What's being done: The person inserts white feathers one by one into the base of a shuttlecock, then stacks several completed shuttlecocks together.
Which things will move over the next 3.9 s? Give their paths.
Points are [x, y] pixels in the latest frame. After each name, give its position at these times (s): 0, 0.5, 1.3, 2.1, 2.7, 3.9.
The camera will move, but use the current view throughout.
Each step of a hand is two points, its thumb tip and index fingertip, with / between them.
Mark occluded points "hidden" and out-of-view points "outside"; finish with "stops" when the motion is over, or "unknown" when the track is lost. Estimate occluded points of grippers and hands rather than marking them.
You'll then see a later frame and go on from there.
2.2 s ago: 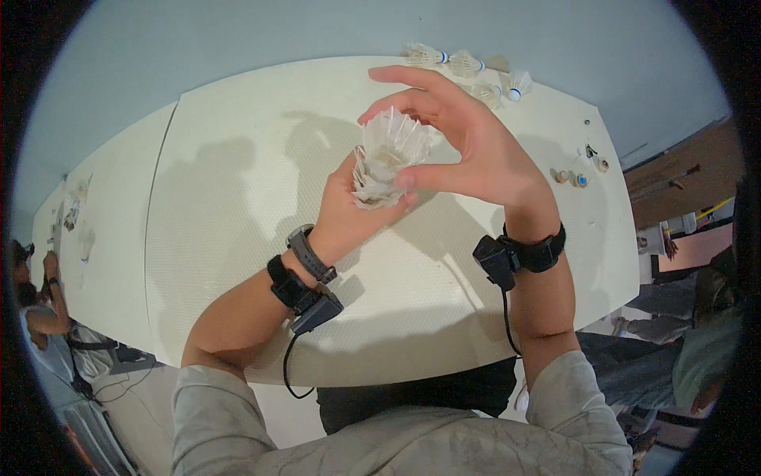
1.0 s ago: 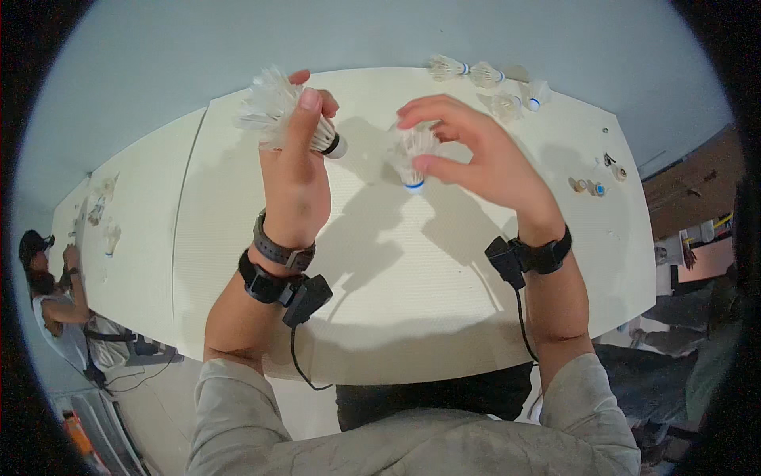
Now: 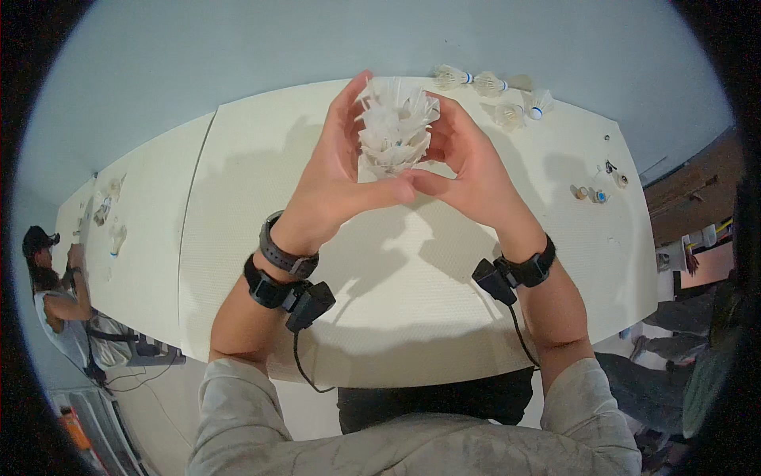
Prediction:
stack of white shuttlecocks: [395, 126] [353, 128] [314, 118] [355, 124] [355, 133] [346, 126]
white shuttlecock with blue band: [379, 180] [374, 174] [357, 153] hidden hidden hidden
white shuttlecock with blue band: hidden [431, 140] [379, 178] [389, 165] [394, 172] hidden
white shuttlecock with blue band: [508, 117] [508, 117] [508, 117] [508, 117] [508, 117] [406, 158]
left hand: [413, 179]/[375, 84] [385, 132]/[373, 112] [343, 112]/[337, 88] [390, 144]/[379, 112] [397, 164]/[370, 108] [392, 152]/[361, 99]
right hand: [402, 180]/[409, 98] [453, 153]/[444, 111] [389, 207]/[387, 182] [389, 188]/[393, 172] [529, 133]/[516, 100] [409, 176]/[398, 145]

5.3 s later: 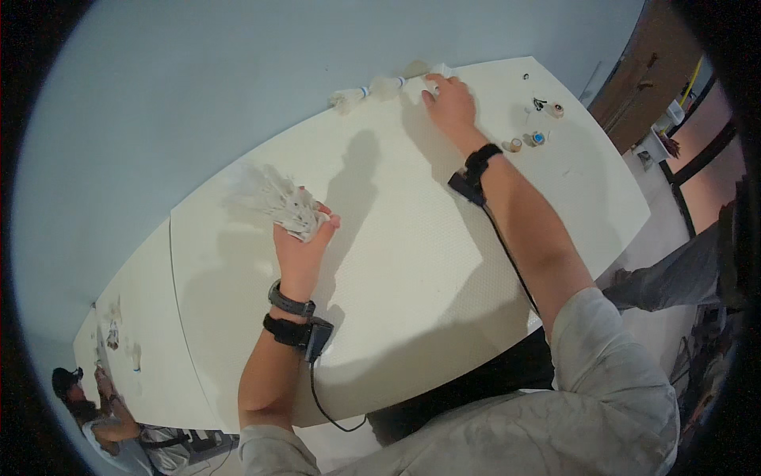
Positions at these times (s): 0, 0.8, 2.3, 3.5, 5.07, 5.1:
stack of white shuttlecocks: [283, 205] [256, 187] [286, 182] [275, 182] [271, 188] [270, 188]
white shuttlecock with blue band: [442, 73] [340, 223] [350, 226] [339, 209] hidden hidden
white shuttlecock with blue band: [385, 87] [385, 87] [385, 87] [405, 88] [348, 210] [348, 210]
left hand: [333, 217]/[305, 191] [318, 192]/[295, 187] [347, 207]/[336, 174] [335, 203]/[304, 167] [344, 211]/[321, 184] [341, 210]/[317, 183]
right hand: [424, 92]/[431, 81] [363, 234]/[358, 216] [356, 243]/[356, 219] [410, 94]/[406, 72] [376, 157]/[372, 140] [381, 136]/[378, 121]

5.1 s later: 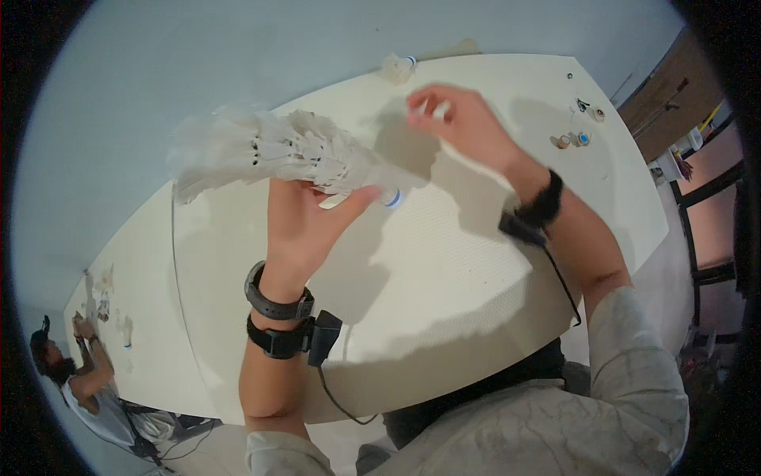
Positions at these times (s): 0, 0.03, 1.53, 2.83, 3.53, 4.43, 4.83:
stack of white shuttlecocks: [285, 152] [284, 152] [326, 195] [348, 141] [388, 132] [372, 131] [361, 130]
white shuttlecock with blue band: [398, 68] [398, 68] [437, 207] [450, 168] [466, 150] [453, 148] [454, 148]
left hand: [376, 191]/[349, 154] [373, 189]/[344, 151] [423, 232]/[372, 148] [233, 202]/[207, 128] [298, 167]/[283, 140] [302, 179]/[285, 152] [331, 151]/[288, 95]
right hand: [413, 129]/[410, 110] [419, 107]/[417, 89] [419, 239]/[426, 202] [436, 191]/[445, 163] [460, 162]/[460, 133] [454, 161]/[456, 142] [454, 162]/[455, 145]

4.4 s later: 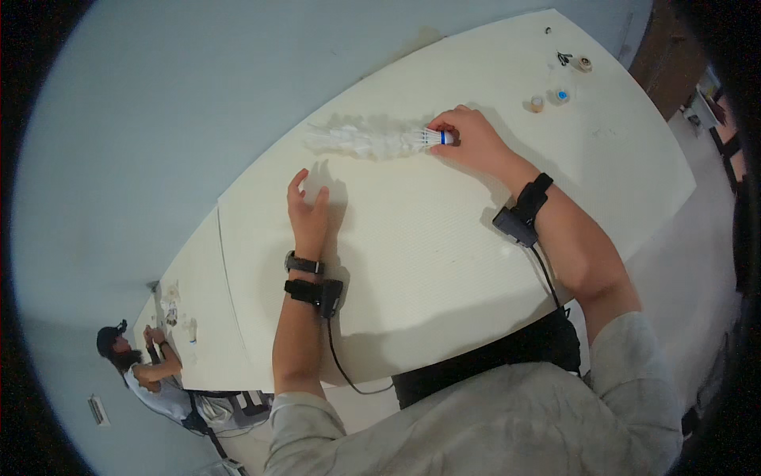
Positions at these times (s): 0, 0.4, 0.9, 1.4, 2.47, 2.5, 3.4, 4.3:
stack of white shuttlecocks: [371, 140] [368, 142] [357, 142] [375, 132] [340, 130] stops
white shuttlecock with blue band: [428, 139] [430, 139] [424, 120] [424, 122] [407, 125] [404, 128] [428, 191] [452, 153]
left hand: [322, 190]/[305, 171] [340, 164]/[301, 126] [327, 155]/[311, 137] [409, 144]/[401, 106] [389, 141]/[369, 123] [396, 150]/[376, 134] [408, 208]/[412, 209] [357, 200]/[364, 211]
right hand: [436, 150]/[435, 133] [438, 151]/[437, 136] [432, 129]/[431, 114] [440, 126]/[434, 114] [426, 129]/[421, 112] [424, 134]/[417, 116] [446, 201]/[441, 182] [462, 165]/[459, 147]

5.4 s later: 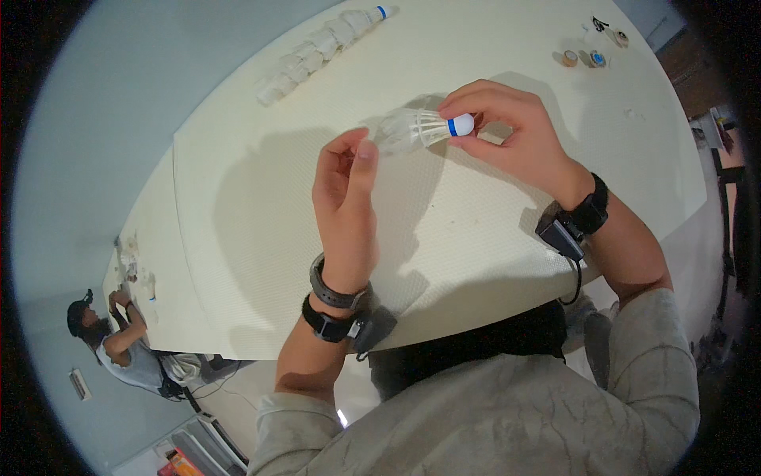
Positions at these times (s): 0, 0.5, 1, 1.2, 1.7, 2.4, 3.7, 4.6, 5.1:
white shuttlecock with blue band: [428, 127] [418, 135] [408, 136] [404, 139] [406, 139] [407, 134] [445, 76] [414, 135] [415, 139]
left hand: [359, 141]/[376, 136] [384, 140]/[396, 160] [361, 137]/[387, 149] [376, 144]/[398, 160] [379, 149]/[395, 168] [377, 142]/[392, 167] [376, 145]/[365, 130] [371, 144]/[405, 167] [368, 142]/[393, 188]
right hand: [457, 142]/[445, 117] [450, 145]/[434, 130] [443, 147]/[428, 134] [439, 148]/[424, 135] [439, 143]/[425, 126] [439, 133]/[427, 116] [461, 87]/[453, 61] [444, 144]/[431, 120] [446, 145]/[430, 123]

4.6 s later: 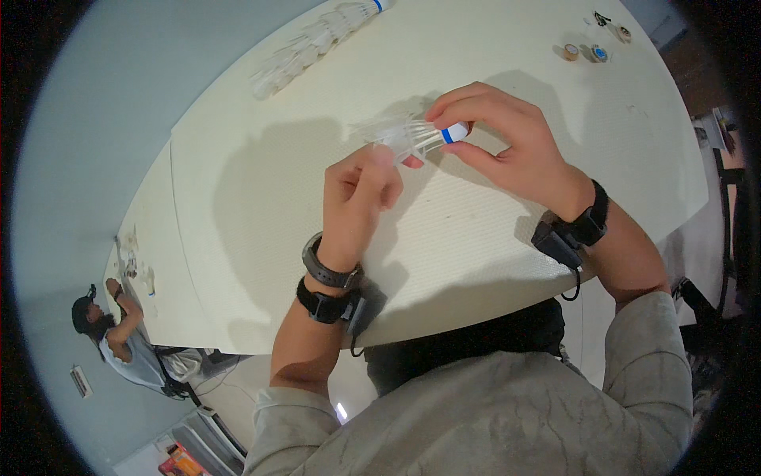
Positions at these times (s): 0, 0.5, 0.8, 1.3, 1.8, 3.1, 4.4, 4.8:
white shuttlecock with blue band: [422, 137] [423, 141] [421, 142] [423, 138] [451, 90] [426, 146] [448, 92] [427, 128]
left hand: [379, 144]/[412, 168] [376, 142]/[400, 189] [368, 138]/[406, 178] [388, 149]/[410, 182] [344, 144]/[370, 163] [393, 156]/[415, 182] [359, 136]/[358, 160] [372, 144]/[399, 192]
right hand: [451, 146]/[440, 122] [453, 147]/[439, 125] [454, 149]/[439, 126] [455, 145]/[442, 129] [477, 101]/[466, 78] [449, 155]/[436, 137] [461, 108]/[451, 83] [452, 139]/[436, 109]

